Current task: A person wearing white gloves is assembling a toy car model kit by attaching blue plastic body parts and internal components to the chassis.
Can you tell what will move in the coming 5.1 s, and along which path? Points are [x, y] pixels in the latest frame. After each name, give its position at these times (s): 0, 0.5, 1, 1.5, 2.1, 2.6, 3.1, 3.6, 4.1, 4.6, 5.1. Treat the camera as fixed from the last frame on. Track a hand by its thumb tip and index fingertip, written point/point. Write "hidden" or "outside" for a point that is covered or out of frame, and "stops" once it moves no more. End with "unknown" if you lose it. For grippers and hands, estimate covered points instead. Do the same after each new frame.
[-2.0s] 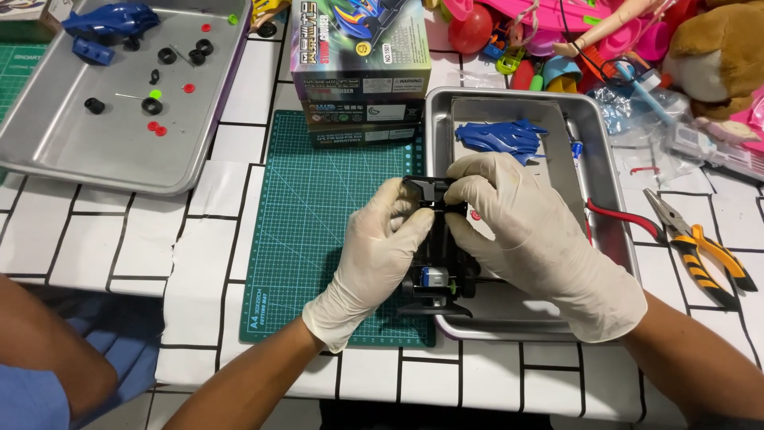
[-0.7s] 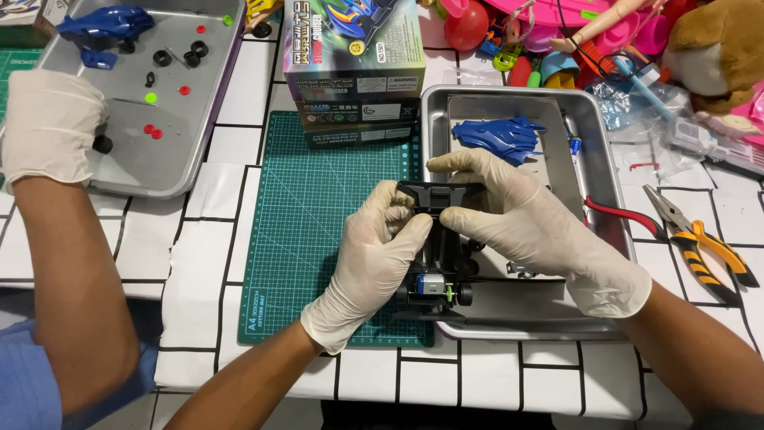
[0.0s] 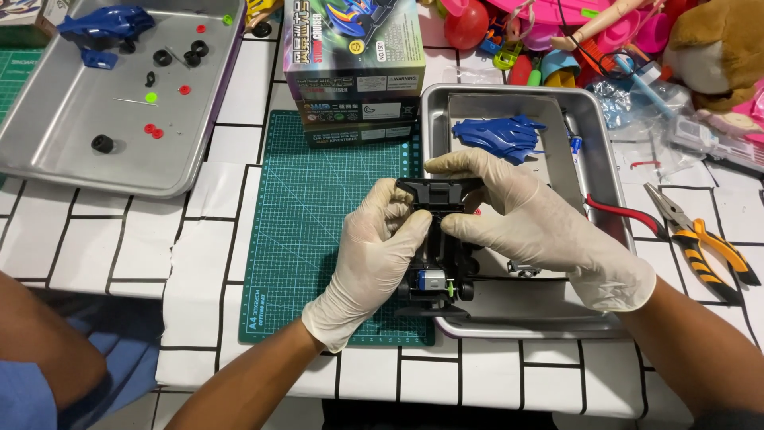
right hand: [446, 222]/[428, 168] [444, 223]/[425, 180] [446, 214]/[430, 188] stops

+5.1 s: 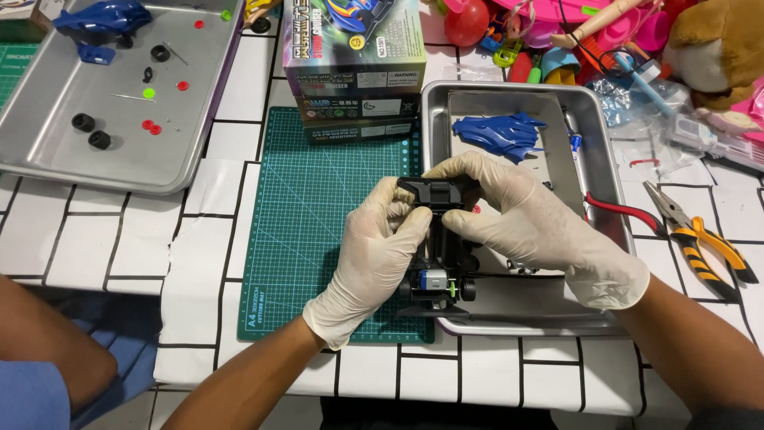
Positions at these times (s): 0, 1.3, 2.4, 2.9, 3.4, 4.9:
small black plastic cover piece: [549, 185] [549, 185] [549, 185] [521, 191] [516, 147] [436, 193]
left hand: [424, 213]/[420, 215] [430, 212]/[423, 216] [427, 210]/[419, 216] [422, 207]/[420, 214] [423, 213]/[424, 216] [437, 219]/[439, 184]
right hand: [445, 216]/[426, 184] [449, 213]/[432, 185] [530, 190]/[530, 173] [535, 193]/[538, 189] [527, 159]/[515, 147] [465, 203]/[452, 190]

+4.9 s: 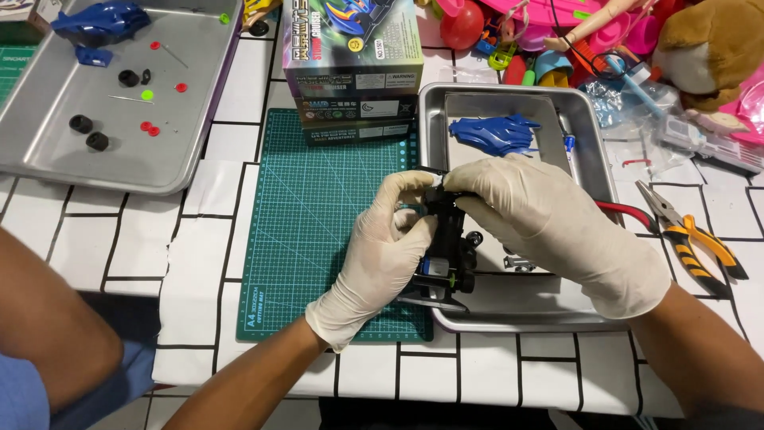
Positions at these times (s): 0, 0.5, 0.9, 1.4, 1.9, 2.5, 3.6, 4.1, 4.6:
small black plastic cover piece: [437, 191] [426, 191] [424, 189] [416, 191] [416, 189] [418, 189] [420, 189] [417, 192] [428, 192]
left hand: [437, 218]/[438, 184] [434, 215]/[433, 183] [425, 212]/[428, 183] [419, 207]/[423, 182] [418, 204]/[420, 181] [419, 202]/[420, 184] [415, 196]/[417, 179] stops
right hand: [464, 203]/[451, 190] [456, 200]/[449, 192] [453, 196]/[453, 191] [450, 196]/[447, 193] [453, 194]/[441, 188] [456, 201]/[442, 193] [453, 193]/[448, 178] [448, 190]/[442, 179] [448, 190]/[441, 172]

